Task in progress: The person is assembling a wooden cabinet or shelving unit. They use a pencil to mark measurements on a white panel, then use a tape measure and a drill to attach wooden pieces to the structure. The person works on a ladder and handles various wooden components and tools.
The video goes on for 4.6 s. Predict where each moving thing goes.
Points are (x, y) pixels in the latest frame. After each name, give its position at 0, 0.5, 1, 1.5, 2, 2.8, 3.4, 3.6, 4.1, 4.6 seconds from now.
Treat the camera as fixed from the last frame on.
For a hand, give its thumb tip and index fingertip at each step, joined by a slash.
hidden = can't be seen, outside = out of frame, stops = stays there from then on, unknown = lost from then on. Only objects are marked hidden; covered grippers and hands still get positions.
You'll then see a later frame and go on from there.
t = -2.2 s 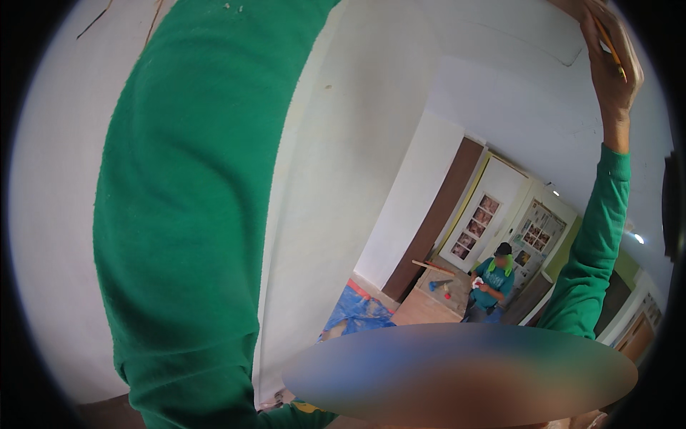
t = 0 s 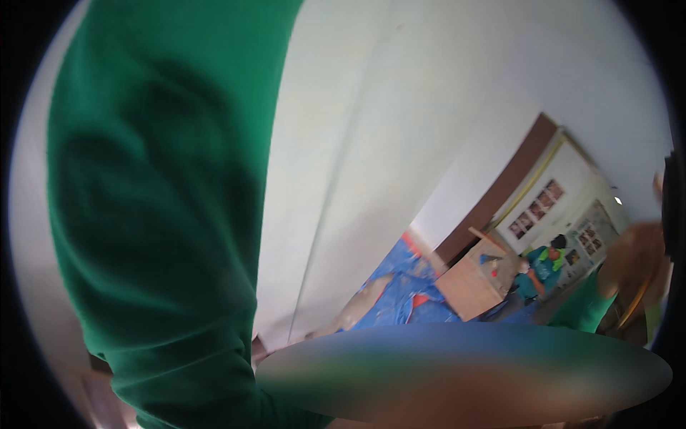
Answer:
yellow pencil: (633, 305) (402, 246) (330, 222) (250, 354) (264, 358) (261, 357) (247, 351) (245, 345) hidden hidden
plywood strip: hidden hidden hidden (251, 427) (262, 418) hidden hidden (249, 424) (367, 415) (399, 369)
right hand: (648, 229)/(655, 197) (384, 229)/(370, 205) (300, 208)/(292, 203) (245, 364)/(241, 360) (263, 370)/(262, 367) (260, 370)/(259, 366) (248, 365)/(247, 361) (244, 359)/(246, 356) (210, 359)/(205, 360) (204, 368)/(198, 371)

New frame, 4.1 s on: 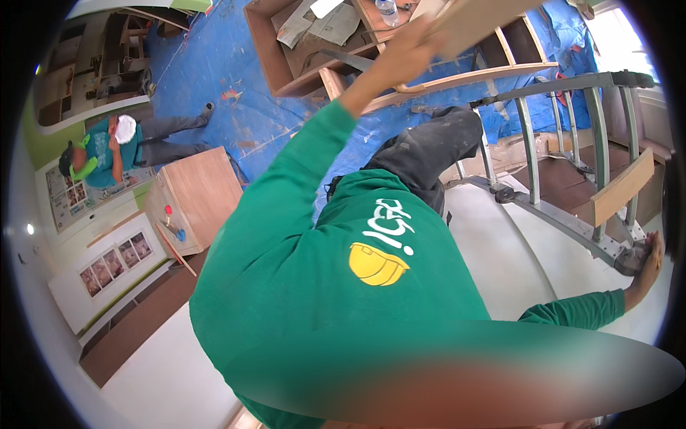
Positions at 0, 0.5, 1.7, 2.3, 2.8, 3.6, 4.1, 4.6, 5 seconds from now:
yellow pencil: hidden hidden (348, 107) hidden hidden hidden hidden hidden (465, 68)
plywood strip: (480, 20) (339, 110) (319, 113) (354, 187) (379, 128) (395, 69) (352, 73) (339, 83) (320, 67)
metal try square: outside outside hidden outside outside (374, 18) (314, 31) (437, 44) (440, 20)
left hand: (446, 41)/(443, 35) (317, 145)/(320, 145) (316, 134)/(320, 109) (343, 181)/(356, 190) (356, 117)/(368, 132) (379, 44)/(382, 59) (324, 50)/(338, 63) (313, 70)/(337, 79) (317, 59)/(325, 58)
right hand: (657, 237)/(655, 229) (664, 224)/(664, 213) (332, 101)/(335, 107) (442, 3)/(447, 2) outside (391, 4)/(395, 2) (353, 76)/(350, 65) (433, 64)/(428, 65) (440, 56)/(444, 49)

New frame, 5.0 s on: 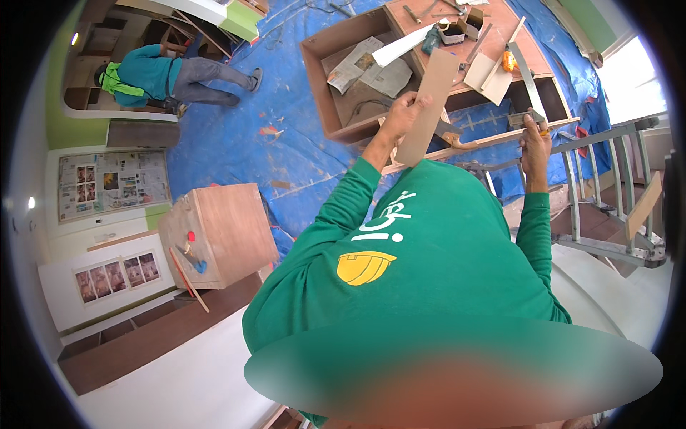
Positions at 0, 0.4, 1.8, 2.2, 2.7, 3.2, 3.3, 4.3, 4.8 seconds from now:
yellow pencil: (543, 127) (537, 128) (473, 96) (479, 89) (481, 91) (481, 92) (481, 92) (478, 87) (477, 85)
plywood strip: (428, 107) (417, 88) (441, 107) (443, 109) (447, 110) (448, 109) (447, 109) stops
metal try square: (528, 86) (518, 78) (451, 104) (451, 89) (455, 92) (456, 93) (455, 93) (465, 99) (449, 93)
left hand: (430, 99)/(429, 100) (412, 79)/(412, 77) (428, 88)/(443, 93) (407, 79)/(454, 92) (419, 86)/(458, 100) (420, 89)/(457, 101) (418, 88)/(457, 100) (418, 88)/(457, 103) (413, 90)/(453, 104)
right hand: (527, 115)/(527, 109) (521, 111)/(518, 102) (467, 99)/(475, 98) (474, 87)/(483, 93) (478, 93)/(483, 94) (478, 94)/(479, 91) (478, 93)/(477, 90) (503, 67)/(503, 75) (458, 79)/(456, 84)

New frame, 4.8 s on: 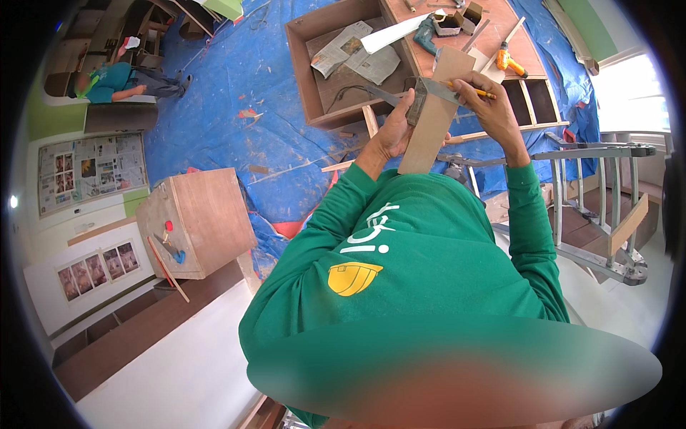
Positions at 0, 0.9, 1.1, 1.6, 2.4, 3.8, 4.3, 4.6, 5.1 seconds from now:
yellow pencil: (477, 91) (511, 99) (479, 109) hidden hidden hidden hidden hidden hidden
plywood strip: (436, 113) (425, 106) (428, 111) (417, 156) (419, 188) (371, 156) (373, 158) (377, 160) (374, 172)
metal try square: (443, 92) (446, 92) (438, 96) (492, 113) (469, 74) hidden hidden hidden hidden
hand saw with wooden handle: (386, 98) (386, 98) (386, 98) (386, 98) (386, 98) (382, 120) (362, 140) (368, 144) (362, 145)
left hand: (407, 88)/(447, 106) (395, 85)/(435, 99) (393, 85)/(437, 99) (421, 152)/(421, 151) (422, 186)/(417, 187) (368, 155)/(364, 155) (363, 149)/(363, 152) (366, 150)/(366, 152) (369, 149)/(366, 148)
right hand: (458, 83)/(454, 87) (490, 87)/(491, 82) (465, 104)/(468, 107) (498, 118)/(497, 123) (498, 60)/(494, 50) (428, 134)/(434, 131) (412, 136)/(410, 128) (420, 141)/(415, 133) (406, 138)/(406, 131)

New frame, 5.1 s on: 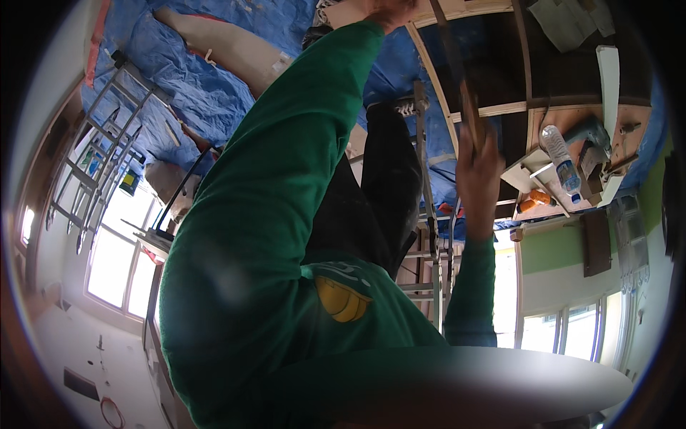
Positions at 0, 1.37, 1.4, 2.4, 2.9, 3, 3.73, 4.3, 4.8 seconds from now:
plywood strip: (370, 8) (396, 10) (398, 10) (403, 8) (407, 6) (401, 5) (404, 7) (405, 9) (398, 6)
hand saw with wooden handle: (454, 59) (447, 31) (444, 16) (452, 22) (450, 3) (449, 17) (470, 76) (470, 74) (448, 21)
right hand: (465, 131)/(477, 122) (456, 77)/(464, 77) (448, 49)/(456, 53) (465, 81)/(471, 70) (455, 23)/(461, 16) (463, 61)/(469, 55) (486, 170)/(489, 150) (485, 166)/(490, 144) (461, 76)/(467, 69)

